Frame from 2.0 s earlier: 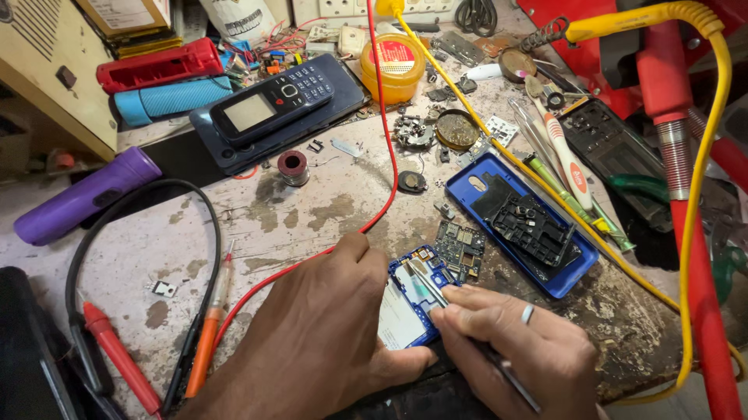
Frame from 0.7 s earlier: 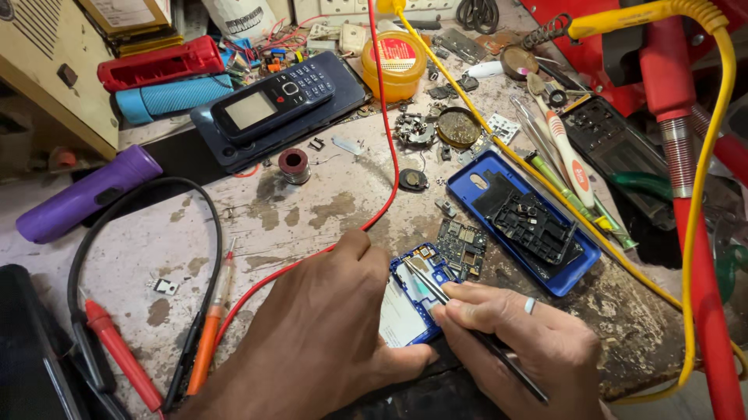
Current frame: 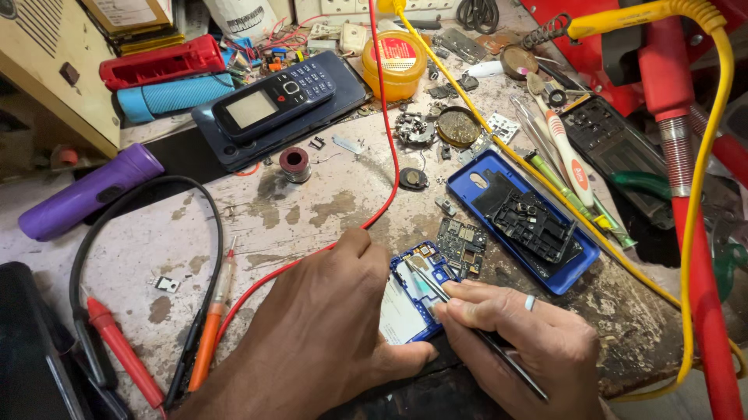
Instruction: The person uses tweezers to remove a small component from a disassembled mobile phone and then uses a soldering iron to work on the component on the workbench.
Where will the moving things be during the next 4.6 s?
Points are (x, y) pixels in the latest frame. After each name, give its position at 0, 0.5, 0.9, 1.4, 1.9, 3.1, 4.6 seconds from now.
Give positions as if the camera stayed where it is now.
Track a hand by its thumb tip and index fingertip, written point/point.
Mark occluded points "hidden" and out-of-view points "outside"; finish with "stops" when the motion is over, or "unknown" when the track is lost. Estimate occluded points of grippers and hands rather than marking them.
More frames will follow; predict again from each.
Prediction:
opened blue smartphone body: (385, 310) (383, 310) (379, 309) (345, 265) (317, 273) stops
phone circuit board: (462, 246) (462, 246) (462, 246) (462, 246) (462, 246) (463, 289) (450, 307)
dark metal tweezers: (476, 329) (476, 327) (512, 314) (568, 344) (571, 347) (597, 281) (520, 323)
left hand: (410, 359)/(367, 273) (409, 358)/(366, 271) (420, 357)/(373, 269) (371, 308)/(341, 220) (444, 355)/(454, 288) (454, 318)/(443, 294) (463, 339)/(455, 280)
right hand: (446, 322)/(456, 308) (446, 321)/(458, 307) (472, 301)/(488, 295) (520, 319)/(540, 318) (528, 324)/(551, 329) (571, 271)/(578, 256) (508, 347)/(509, 295)

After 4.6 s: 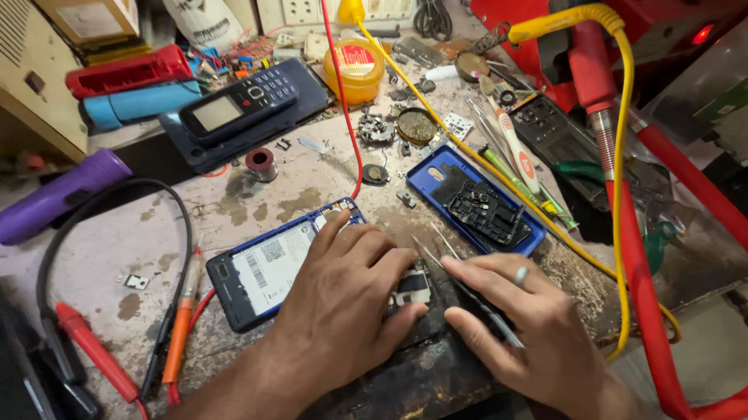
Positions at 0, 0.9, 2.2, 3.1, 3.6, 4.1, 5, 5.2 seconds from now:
phone circuit board: (410, 283) (401, 290) (394, 297) (395, 296) (395, 295) (397, 297) (397, 295) (382, 275)
dark metal tweezers: (473, 295) (415, 239) stops
small silvery blade: (312, 145) hidden (411, 284) (414, 297) (411, 294) (413, 295) hidden hidden
left hand: (420, 309)/(410, 255) (403, 321)/(390, 292) (398, 324)/(382, 273) (396, 324)/(381, 274) (394, 322)/(381, 273) (398, 324)/(380, 276) (398, 322)/(387, 267) (394, 289)/(388, 242)
right hand: (463, 317)/(461, 268) (309, 143)/(315, 140) (430, 292)/(421, 277) (431, 298)/(426, 285) (429, 304)/(422, 291) (428, 303)/(423, 289) (445, 291)/(442, 277) (454, 281)/(455, 265)

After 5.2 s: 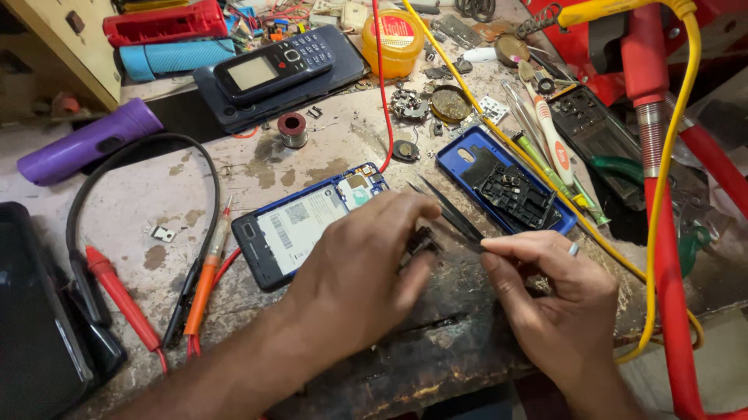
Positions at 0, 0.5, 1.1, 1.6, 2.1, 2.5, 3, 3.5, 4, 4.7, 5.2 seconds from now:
opened blue smartphone body: (314, 224) (314, 224) (314, 224) (314, 224) (314, 224) (314, 224) (351, 265) (382, 276) (374, 266) stops
phone circuit board: (418, 245) (433, 237) (431, 255) (433, 257) (436, 273) (426, 270) (427, 284) (446, 198) stops
small silvery blade: hidden (493, 250) (470, 254) (464, 270) hidden hidden hidden hidden (405, 224) (388, 224) hidden
left hand: (434, 259)/(434, 209) (429, 234)/(421, 199) (424, 250)/(426, 224) (422, 250)/(423, 223) (427, 263)/(439, 230) (374, 257)/(337, 176) (364, 313)/(332, 254) (400, 316)/(371, 244) (394, 333)/(362, 247) (400, 324)/(360, 248) (402, 323)/(362, 249)
right hand: (491, 258)/(494, 242) (502, 264)/(502, 250) (485, 265)/(480, 249) (480, 270)/(477, 262) (486, 264)/(487, 242) (485, 263)/(493, 219) (415, 298)/(433, 258) (467, 235)/(470, 213) (418, 232)/(417, 215) (396, 232)/(400, 219) (394, 235)/(397, 219)

